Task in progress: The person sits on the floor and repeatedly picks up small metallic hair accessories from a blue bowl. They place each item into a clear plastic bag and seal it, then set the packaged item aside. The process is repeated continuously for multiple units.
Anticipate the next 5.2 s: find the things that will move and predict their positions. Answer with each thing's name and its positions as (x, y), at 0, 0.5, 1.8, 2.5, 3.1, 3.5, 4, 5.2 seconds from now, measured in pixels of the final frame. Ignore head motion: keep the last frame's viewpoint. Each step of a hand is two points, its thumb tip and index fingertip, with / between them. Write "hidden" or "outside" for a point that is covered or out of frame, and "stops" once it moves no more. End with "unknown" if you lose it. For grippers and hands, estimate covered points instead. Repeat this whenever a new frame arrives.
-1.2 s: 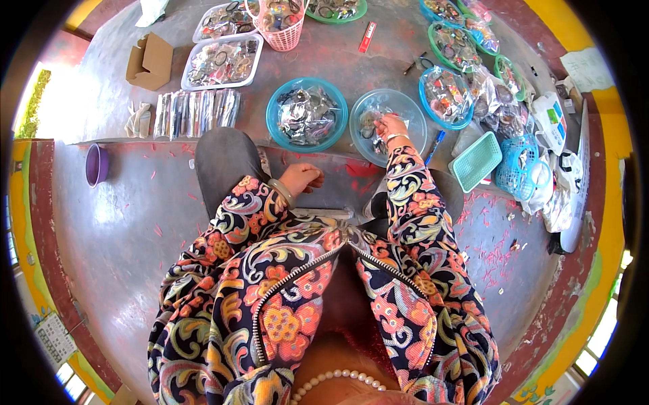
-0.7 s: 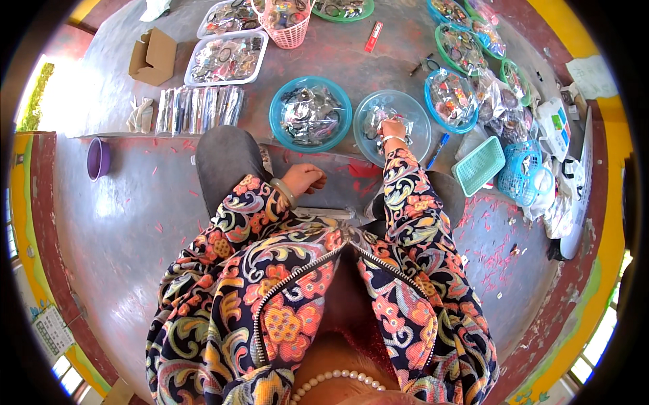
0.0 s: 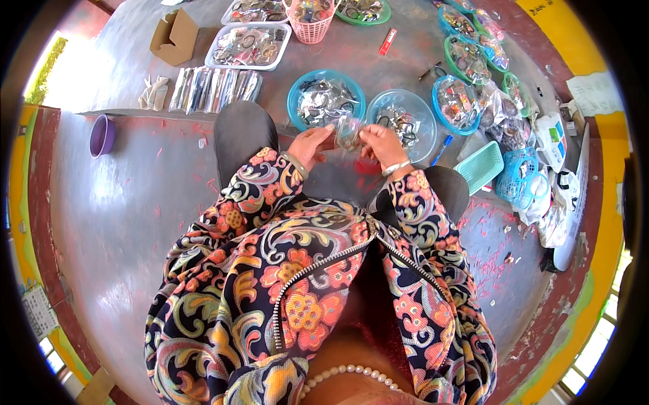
clear bag with brownish hair accessory: (348, 133) (342, 148) (346, 160) (337, 138) (338, 135) (334, 118) (315, 114) hidden
left hand: (329, 126)/(335, 135) (336, 142)/(338, 141) (343, 158)/(343, 160) (329, 135)/(331, 137) (330, 142)/(332, 145) (344, 162)/(347, 165) (348, 166)/(349, 172) (340, 165)/(341, 170)
right hand: (364, 134)/(359, 138) (354, 145)/(351, 146) (353, 144)/(349, 146) (344, 152)/(343, 155) (355, 144)/(353, 145) (346, 119)/(344, 121) (315, 121)/(314, 122) (410, 130)/(408, 133)

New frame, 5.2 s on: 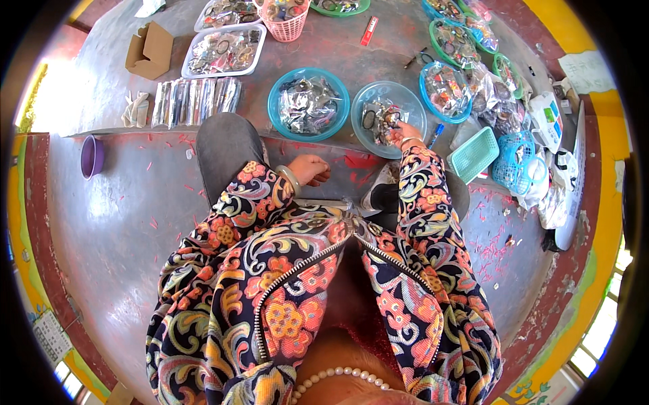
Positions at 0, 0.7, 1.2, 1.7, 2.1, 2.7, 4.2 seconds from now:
clear bag with black hair tie: (390, 120) (392, 118) (359, 115) (332, 132) (334, 137) (335, 135) (332, 152)
left hand: (326, 166)/(328, 170) (327, 165)/(329, 170) (318, 137)/(323, 142) (321, 145)/(325, 142) (320, 144)/(324, 143) (323, 146)/(327, 146) (319, 142)/(321, 145)
right hand: (398, 121)/(397, 124) (400, 113)/(400, 115) (385, 115)/(375, 114) (352, 139)/(348, 140) (344, 146)/(343, 148) (344, 143)/(344, 148) (354, 136)/(348, 140)

